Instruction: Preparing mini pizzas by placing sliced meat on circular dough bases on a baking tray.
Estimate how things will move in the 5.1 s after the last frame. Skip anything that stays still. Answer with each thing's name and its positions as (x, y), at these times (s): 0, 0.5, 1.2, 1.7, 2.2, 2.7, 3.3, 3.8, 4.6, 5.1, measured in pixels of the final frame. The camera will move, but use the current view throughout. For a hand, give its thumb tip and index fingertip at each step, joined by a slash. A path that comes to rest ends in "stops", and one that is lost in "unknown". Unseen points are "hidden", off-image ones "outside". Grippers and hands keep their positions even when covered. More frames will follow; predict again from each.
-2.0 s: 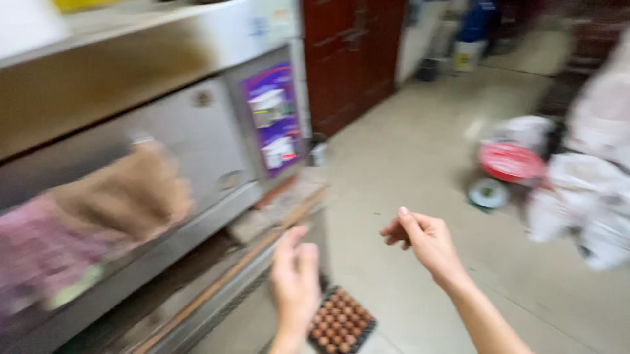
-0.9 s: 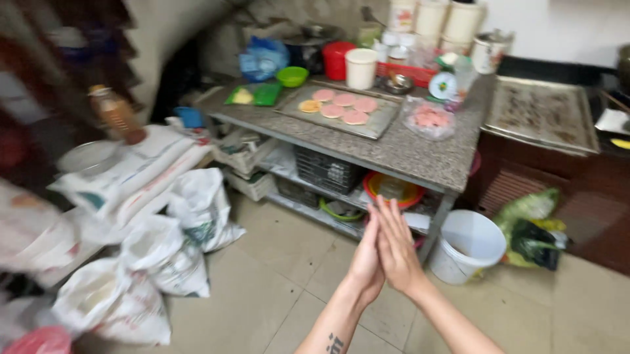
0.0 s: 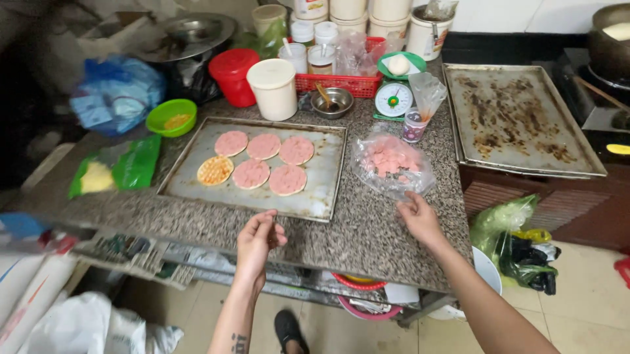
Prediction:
handful of pink sausage slices: hidden hidden hidden (393, 175) (396, 170) (305, 156) (244, 163) (238, 162) (244, 174) (233, 172)
left hand: (269, 219)/(275, 213) (288, 151)/(296, 156) (276, 146)/(283, 146) (293, 153)/(301, 154) (306, 161)/(313, 159) (284, 136)/(288, 128) (227, 145)/(231, 144) (226, 151)/(225, 150) (219, 161)/(226, 152) (220, 161)/(225, 154)
right hand: (398, 204)/(404, 193) (397, 183)/(410, 181) (378, 170)/(380, 168) (402, 173)/(398, 173) (406, 155)/(398, 161) (309, 137)/(302, 144) (252, 143)/(243, 148) (240, 141)/(239, 145) (250, 156)/(241, 158) (237, 151)/(229, 154)

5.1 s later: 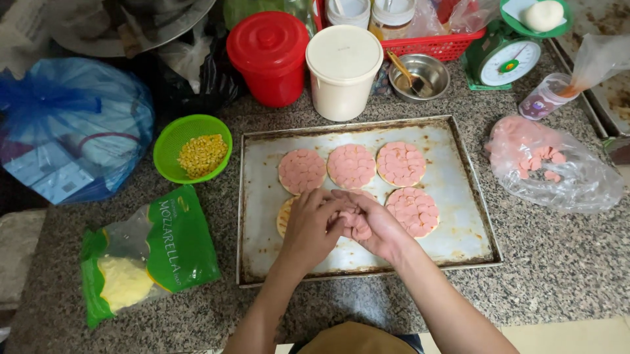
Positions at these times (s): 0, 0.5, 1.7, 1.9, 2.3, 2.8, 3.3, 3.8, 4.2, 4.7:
handful of pink sausage slices: (356, 225) (351, 224) (345, 218) (345, 217) (342, 217) (336, 223) stops
left hand: (347, 221)/(347, 208) (330, 209)/(325, 212) (305, 197)/(299, 200) (305, 197)/(300, 202) (308, 197)/(300, 201) (322, 209)/(318, 210) (306, 208)/(304, 208) (307, 205)/(301, 210) (305, 204)/(298, 212) (307, 202)/(304, 204)
right hand: (351, 193)/(335, 198) (337, 208)/(332, 205) (340, 209)/(338, 207) (340, 205)/(338, 205) (336, 206)/(337, 208) (329, 211)/(328, 209) (335, 212)/(331, 208) (336, 211)/(334, 212) (335, 210)/(333, 209) (328, 214)/(326, 213)

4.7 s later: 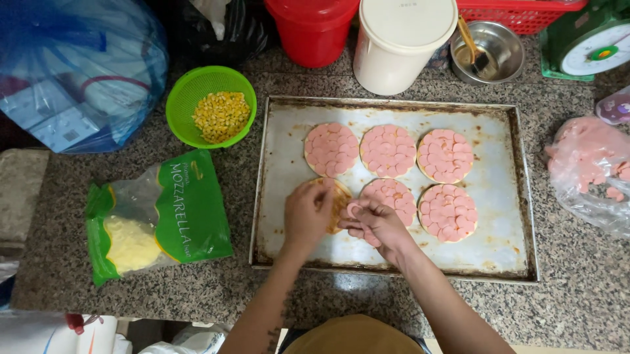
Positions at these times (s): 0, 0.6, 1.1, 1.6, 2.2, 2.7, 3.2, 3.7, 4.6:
handful of pink sausage slices: (361, 217) (365, 218) (364, 221) (362, 225) (367, 226) (365, 226) (360, 228) (378, 226) (371, 227)
left hand: (333, 193)/(329, 193) (328, 204)/(321, 207) (327, 203)/(319, 206) (347, 216)/(345, 213) (329, 219)/(326, 218) (328, 216)/(319, 222) (347, 224)/(339, 224) (324, 225)/(318, 230) (337, 229)/(331, 226)
right hand: (354, 208)/(350, 204) (364, 212)/(359, 204) (361, 214)/(359, 210) (358, 208)/(353, 213) (365, 209)/(361, 208) (361, 215)/(360, 210) (349, 223)/(347, 217) (373, 201)/(369, 208) (382, 192)/(363, 199)

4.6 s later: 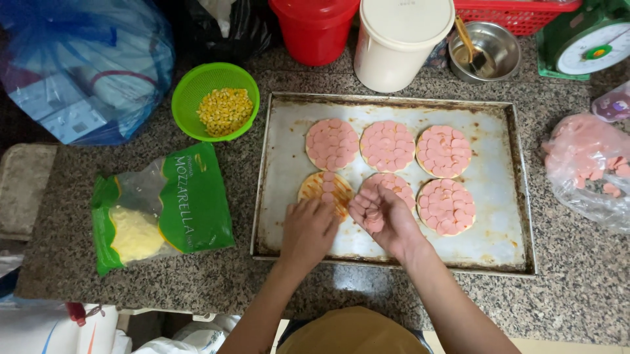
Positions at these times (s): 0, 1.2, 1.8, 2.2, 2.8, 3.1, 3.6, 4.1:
handful of pink sausage slices: (371, 216) (361, 207) (359, 205) (354, 204) (349, 203) (356, 199) stops
left hand: (338, 217)/(332, 215) (353, 211)/(354, 198) (346, 207)/(354, 193) (348, 208)/(351, 200) (337, 195)/(335, 191) (308, 184)/(305, 186) (315, 175)/(311, 178) (314, 176)/(307, 178)
right hand: (382, 183)/(364, 190) (367, 185)/(349, 194) (357, 205)/(347, 186) (355, 206)/(343, 188) (349, 203)/(342, 192) (354, 198)/(350, 184) (352, 195)/(348, 185) (351, 191)/(348, 189)

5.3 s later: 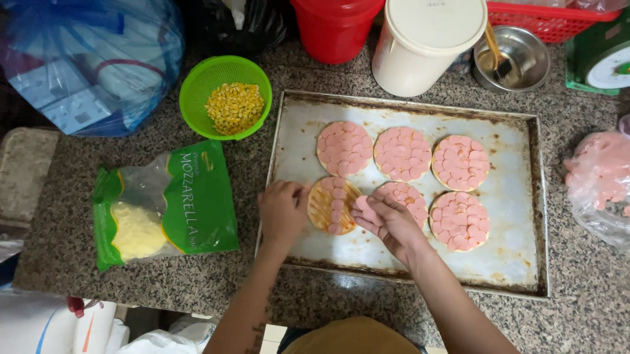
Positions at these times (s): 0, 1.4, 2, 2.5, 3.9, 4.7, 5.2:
handful of pink sausage slices: (366, 209) (366, 215) (362, 219) (366, 214) (355, 220) (355, 223) (354, 226)
left hand: (307, 190)/(301, 193) (323, 188)/(311, 195) (353, 207)/(349, 202) (301, 200)/(296, 200) (329, 202)/(321, 207) (309, 212)/(306, 213) (314, 215)/(307, 217)
right hand: (369, 197)/(368, 199) (367, 197)/(364, 202) (359, 199)/(357, 202) (367, 197)/(363, 200) (353, 207)/(351, 206) (353, 221)/(347, 208) (350, 220)/(347, 218)

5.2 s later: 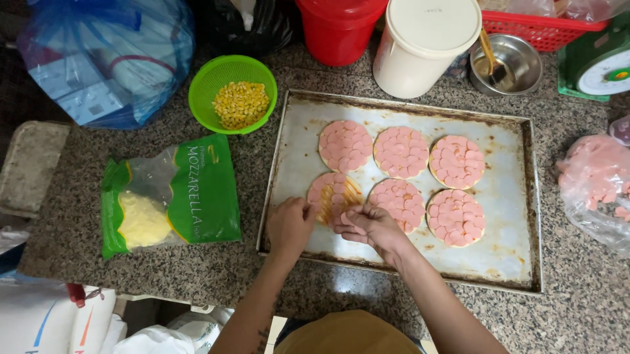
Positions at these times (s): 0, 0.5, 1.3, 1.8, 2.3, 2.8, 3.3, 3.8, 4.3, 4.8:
handful of pink sausage slices: (352, 220) (352, 216) (357, 212) (357, 218) (358, 213) (357, 213) (358, 215) (359, 220) (367, 209) (366, 211)
left hand: (314, 209)/(307, 212) (339, 210)/(335, 209) (315, 212)/(312, 213) (336, 219)/(329, 220) (304, 212)/(303, 216) (318, 215)/(312, 222) (324, 215)/(320, 220) (345, 210)/(342, 205) (324, 187)/(319, 186) (329, 186)/(321, 188)
right hand: (349, 215)/(346, 214) (352, 210)/(346, 203) (359, 205)/(356, 206) (358, 206)/(354, 208) (359, 207)/(357, 206) (360, 210)/(358, 207) (359, 204)/(357, 205) (356, 198)/(353, 205) (370, 196)/(366, 201) (370, 196)/(365, 201)

